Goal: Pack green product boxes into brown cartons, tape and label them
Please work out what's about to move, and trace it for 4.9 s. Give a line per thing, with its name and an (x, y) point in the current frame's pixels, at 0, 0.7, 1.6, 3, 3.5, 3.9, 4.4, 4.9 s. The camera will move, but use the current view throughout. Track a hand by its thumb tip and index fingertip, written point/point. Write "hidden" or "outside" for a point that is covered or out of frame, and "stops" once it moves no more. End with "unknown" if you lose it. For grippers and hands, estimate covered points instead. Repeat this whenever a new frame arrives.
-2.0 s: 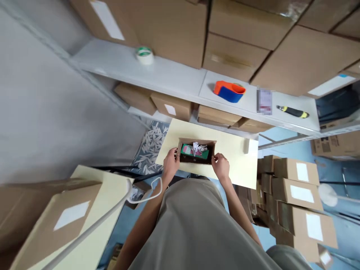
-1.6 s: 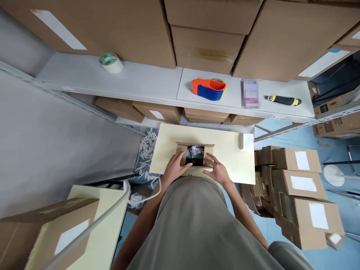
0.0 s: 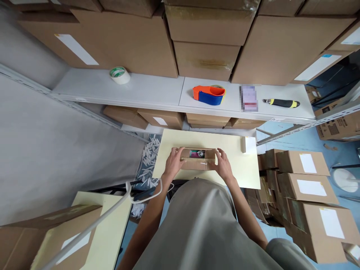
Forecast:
orange and blue tape dispenser: (209, 94) (209, 94) (206, 103) (199, 168) (201, 169) (203, 156) (197, 156) (196, 156)
left hand: (184, 161)/(184, 149) (183, 159)/(184, 156) (189, 131)/(195, 132) (192, 161)/(190, 161) (186, 161)/(186, 163) (176, 154)/(177, 158) stops
right hand: (212, 161)/(212, 150) (213, 160)/(210, 159) (207, 113)/(209, 109) (199, 176)/(203, 171) (202, 174)/(210, 174) (200, 160)/(212, 159) (195, 160)/(206, 160) (192, 159)/(204, 159)

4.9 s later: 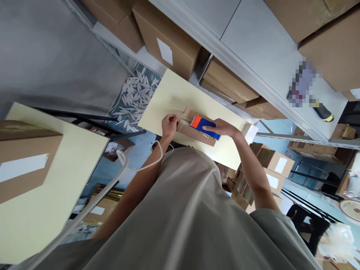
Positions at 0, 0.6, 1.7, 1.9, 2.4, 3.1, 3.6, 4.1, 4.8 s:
small brown carton: (197, 127) (198, 129) (197, 128) (197, 127) (202, 129) (207, 138) (207, 138) (198, 128) (197, 126)
orange and blue tape dispenser: (205, 127) (206, 130) (228, 144) (223, 141) (230, 137) (252, 126) (248, 122) (223, 139) (223, 142)
left hand: (179, 114)/(176, 117) (192, 111)/(194, 109) (190, 110)/(190, 109) (190, 111)/(190, 109) (200, 117)/(201, 109) (236, 141)/(258, 136) (236, 147)/(252, 135) (194, 121)/(186, 108) (187, 121)/(182, 121)
right hand: (201, 129)/(210, 133) (200, 133)/(207, 135) (222, 144)/(228, 147) (222, 143)/(225, 142) (228, 140)/(229, 143) (247, 133)/(242, 136) (244, 132)/(239, 134) (220, 143)/(219, 139) (212, 134)/(214, 128)

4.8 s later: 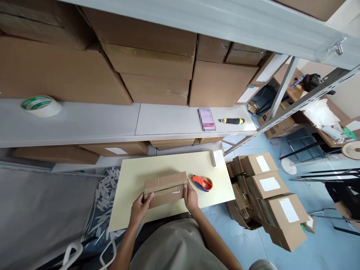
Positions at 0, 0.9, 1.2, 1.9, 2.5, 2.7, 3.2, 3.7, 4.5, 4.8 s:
small brown carton: (165, 190) (165, 185) (168, 181) stops
orange and blue tape dispenser: (202, 183) (202, 183) (201, 181) (200, 181) (202, 183) (201, 189) (202, 213) (206, 216) (216, 206) (209, 183)
left hand: (152, 193)/(151, 195) (154, 203)/(151, 199) (164, 200)/(158, 198) (181, 190)/(178, 193) (204, 194)/(199, 194) (202, 202)/(200, 201) (188, 210)/(191, 207) (197, 213)/(195, 211) (189, 212)/(190, 213) (180, 200)/(180, 201)
right hand: (185, 185)/(185, 177) (186, 197)/(183, 189) (202, 188)/(199, 183) (204, 190)/(200, 188) (203, 192)/(203, 190) (202, 198)/(200, 196) (206, 219)/(205, 216) (210, 221)/(212, 216) (220, 210)/(219, 203) (210, 189)/(211, 179)

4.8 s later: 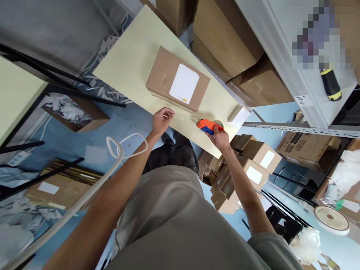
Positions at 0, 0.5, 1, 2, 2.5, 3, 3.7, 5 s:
small brown carton: (178, 80) (178, 80) (177, 77) (182, 83) (177, 89) (173, 94) (171, 93) (173, 84)
orange and blue tape dispenser: (210, 127) (207, 121) (202, 123) (213, 117) (184, 123) (160, 119) (201, 127) (212, 106)
left hand: (174, 114)/(173, 114) (173, 102)/(172, 102) (185, 95)/(171, 83) (176, 95)/(164, 75) unknown
right hand: (206, 132)/(213, 127) (202, 126)/(209, 123) (197, 128)/(202, 125) (209, 120)/(214, 117) (187, 129)/(184, 124) (159, 126)/(155, 123) (198, 132)/(203, 129) (209, 108)/(210, 111)

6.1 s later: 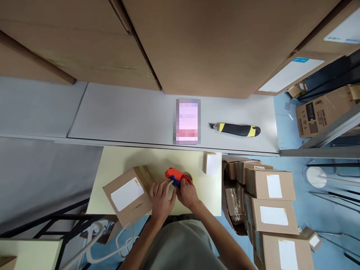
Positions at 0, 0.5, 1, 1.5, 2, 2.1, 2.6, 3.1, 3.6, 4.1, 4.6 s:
small brown carton: (129, 195) (129, 195) (129, 195) (132, 195) (134, 194) (132, 197) (138, 199) (159, 203) (158, 206) (168, 181) (167, 183)
orange and blue tape dispenser: (178, 177) (147, 175) (109, 121) (121, 122) stops
left hand: (173, 189)/(174, 182) (145, 197)/(144, 185) (100, 174)/(92, 149) (147, 208)/(150, 195) (146, 211)/(153, 198) (143, 196)/(146, 184) (127, 178)/(125, 180) (141, 207)/(139, 210) (143, 213)/(152, 199) (154, 198)/(151, 184) (172, 189)/(173, 171)
right hand: (178, 187)/(177, 184) (147, 195)/(148, 182) (110, 144)/(107, 130) (164, 192)/(171, 179) (159, 193)/(158, 198) (165, 193)/(162, 197) (164, 203)/(161, 196) (181, 202)/(184, 202) (169, 212)/(173, 200) (183, 199)/(187, 177) (211, 170)/(211, 157)

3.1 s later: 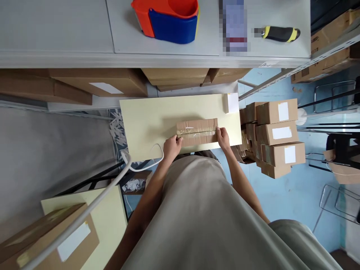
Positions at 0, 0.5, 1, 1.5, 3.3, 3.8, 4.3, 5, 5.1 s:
small brown carton: (197, 132) (198, 133) (196, 119) stops
white label sheet: hidden hidden hidden hidden (245, 136) (236, 119) (223, 127) (210, 131) (209, 131)
left hand: (183, 138)/(181, 141) (191, 134)/(188, 132) (188, 133)/(181, 125) (206, 119)/(204, 104) (239, 114)/(236, 116) (232, 123)/(226, 127) (217, 135)/(211, 136) (199, 139)/(197, 140) (198, 140)/(196, 141)
right hand: (216, 126)/(215, 131) (210, 133)/(206, 131) (212, 131)/(211, 114) (230, 106)/(229, 94) (242, 137)/(242, 137) (241, 107)/(238, 111) (226, 114)/(225, 116) (211, 117)/(214, 117) (210, 117)/(213, 117)

